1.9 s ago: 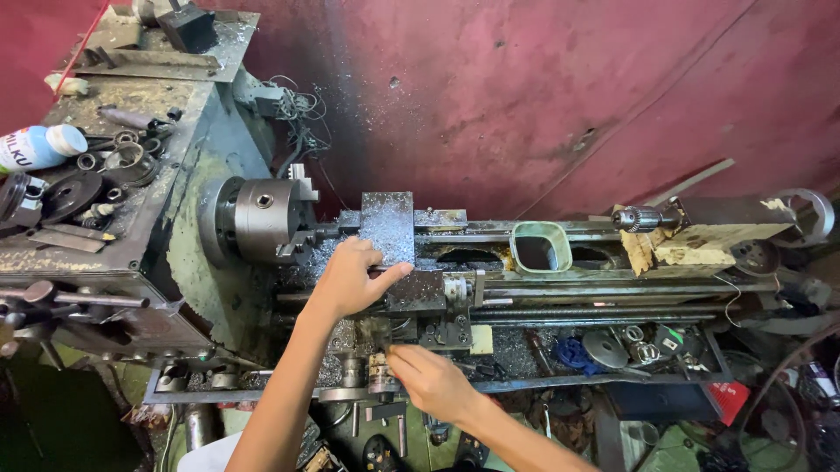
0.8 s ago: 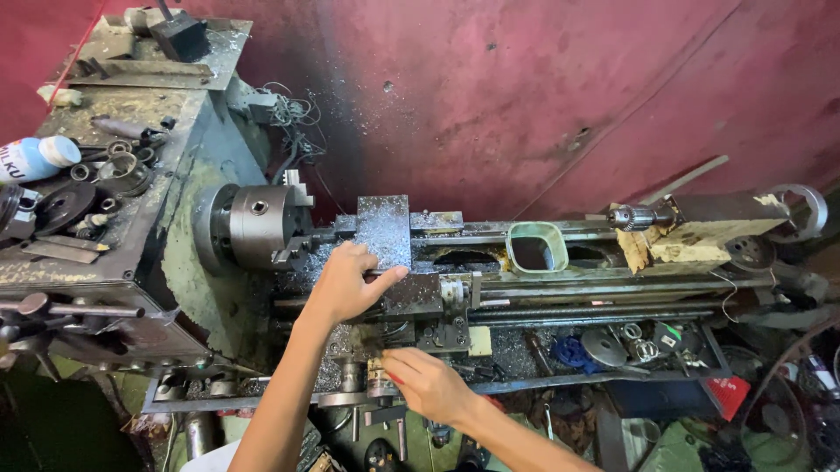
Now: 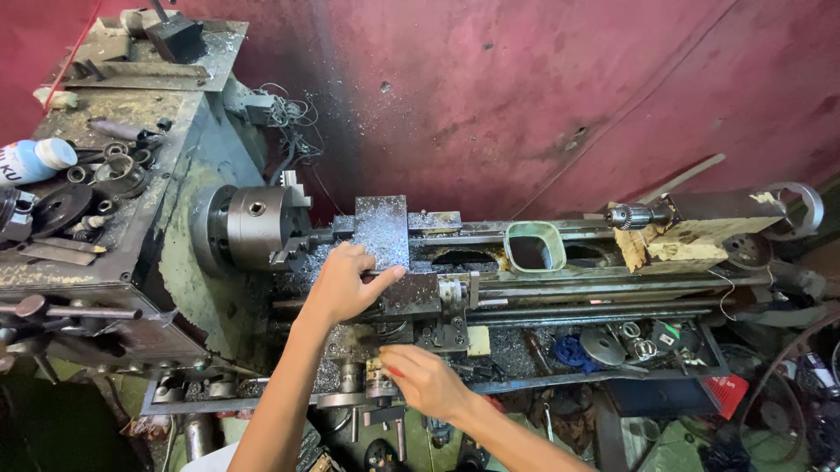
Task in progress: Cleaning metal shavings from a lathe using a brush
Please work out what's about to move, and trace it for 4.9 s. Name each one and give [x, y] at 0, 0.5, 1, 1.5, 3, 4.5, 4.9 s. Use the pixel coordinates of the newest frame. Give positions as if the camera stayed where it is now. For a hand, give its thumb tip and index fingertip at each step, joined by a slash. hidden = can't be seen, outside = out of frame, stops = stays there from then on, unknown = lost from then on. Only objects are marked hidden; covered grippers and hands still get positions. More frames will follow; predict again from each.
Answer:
small red-handled paintbrush: [375, 357] [379, 348] [376, 362] [374, 357] [370, 341] [376, 336] [354, 347]
left hand: [401, 272]/[360, 288] [401, 271]/[358, 287] [401, 272]/[361, 287] [400, 271]/[359, 287] [401, 269]/[360, 284] [364, 308]/[353, 260] [364, 306]/[355, 264]
right hand: [388, 372]/[378, 361] [390, 359]/[384, 354] [383, 374]/[379, 366] [380, 366]/[378, 360] [378, 344]/[372, 343] [382, 346]/[380, 331] [360, 357]/[356, 342]

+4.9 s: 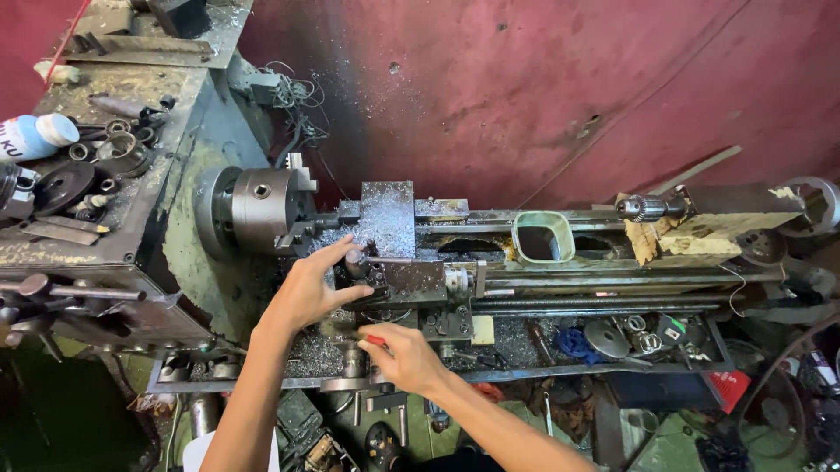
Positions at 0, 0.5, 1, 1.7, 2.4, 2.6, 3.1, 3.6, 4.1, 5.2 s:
small red-handled paintbrush: [358, 336] [358, 336] [359, 347] [360, 345] [365, 342] [355, 353] [376, 336] [367, 350] [387, 334] [437, 326]
right hand: [364, 346]/[360, 330] [364, 346]/[360, 335] [365, 356]/[363, 345] [369, 356]/[364, 347] [372, 354]/[370, 342] [362, 366]/[358, 352] [383, 343]/[380, 339] [376, 363]/[372, 354] [393, 344]/[387, 332] [444, 340]/[440, 326]

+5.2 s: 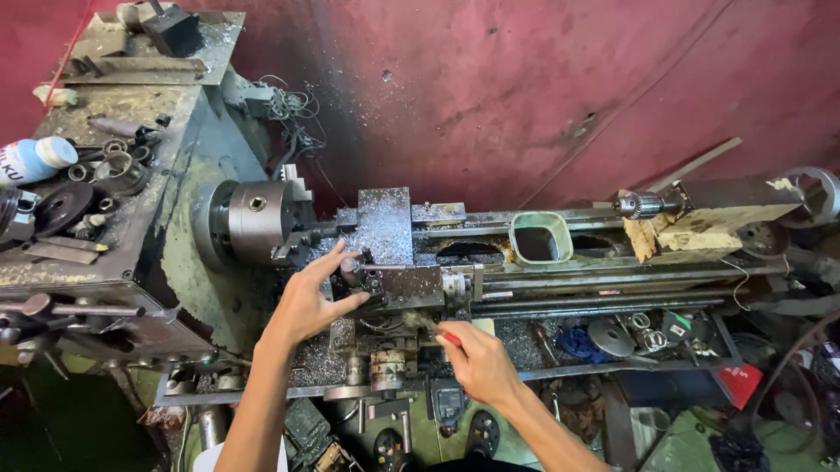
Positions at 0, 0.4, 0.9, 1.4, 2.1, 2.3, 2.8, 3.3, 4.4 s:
small red-handled paintbrush: [434, 329] [420, 331] [417, 332] [413, 341] [382, 353] [382, 351] [442, 336] stops
right hand: [442, 343]/[437, 329] [428, 345]/[424, 334] [424, 343]/[419, 330] [420, 362]/[413, 345] [394, 376]/[385, 361] [390, 374]/[381, 362] [452, 351]/[444, 339] stops

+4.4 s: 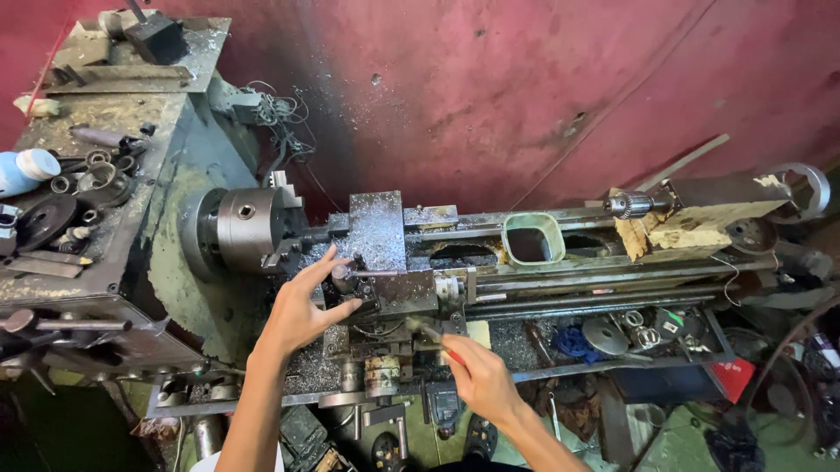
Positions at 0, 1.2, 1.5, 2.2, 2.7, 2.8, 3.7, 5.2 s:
small red-handled paintbrush: [437, 338] [445, 340] [405, 359] [466, 334] [452, 342] [454, 346] [452, 341] [482, 323]
right hand: [448, 358]/[438, 345] [447, 356]/[441, 342] [415, 373]/[407, 362] [474, 341]/[471, 336] [459, 344]/[457, 338] [462, 350]/[460, 343] [463, 345]/[463, 336] [495, 328]/[495, 321]

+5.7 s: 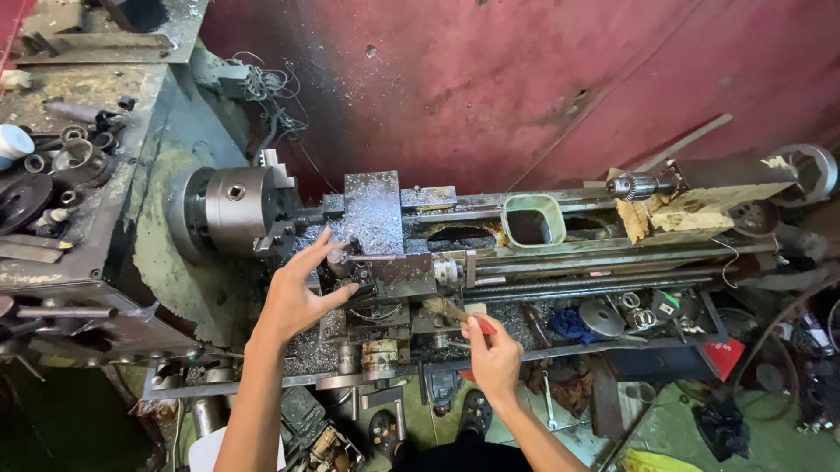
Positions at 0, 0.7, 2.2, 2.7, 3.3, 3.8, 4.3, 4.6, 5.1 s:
small red-handled paintbrush: [461, 316] [455, 322] [450, 333] [440, 342] [455, 335] [448, 333] [463, 339] [470, 341] [493, 316]
right hand: [472, 325]/[472, 315] [462, 333]/[463, 324] [468, 372]/[451, 353] [453, 371]/[445, 362] [466, 350]/[462, 337] [457, 340]/[456, 333] [473, 350]/[475, 339] [483, 349]/[485, 342] [517, 318]/[513, 318]

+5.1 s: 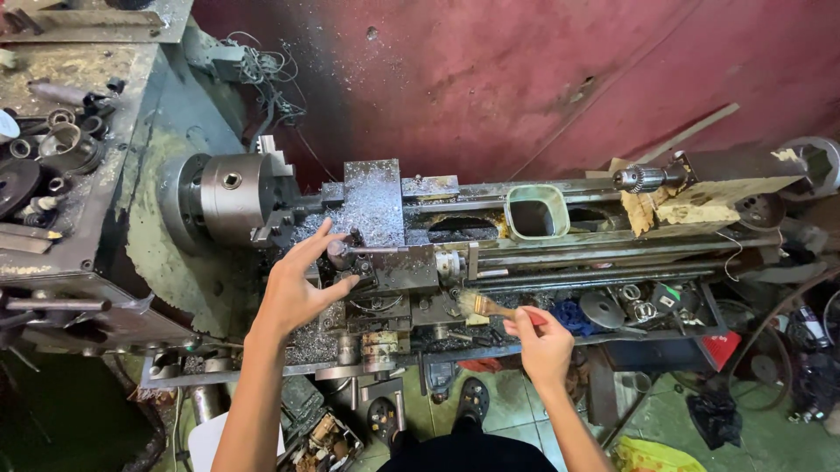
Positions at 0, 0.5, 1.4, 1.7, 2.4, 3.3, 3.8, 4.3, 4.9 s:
small red-handled paintbrush: [496, 309] [494, 298] [525, 297] [489, 312] [375, 324] [397, 328] [413, 327] [405, 327] [396, 328]
right hand: [520, 312]/[516, 312] [517, 303]/[517, 300] [551, 315]/[550, 312] [517, 328]/[518, 322] [390, 348]/[383, 333] [411, 346]/[405, 332] [427, 339]/[424, 328] [416, 338]/[412, 331] [410, 339]/[407, 331]

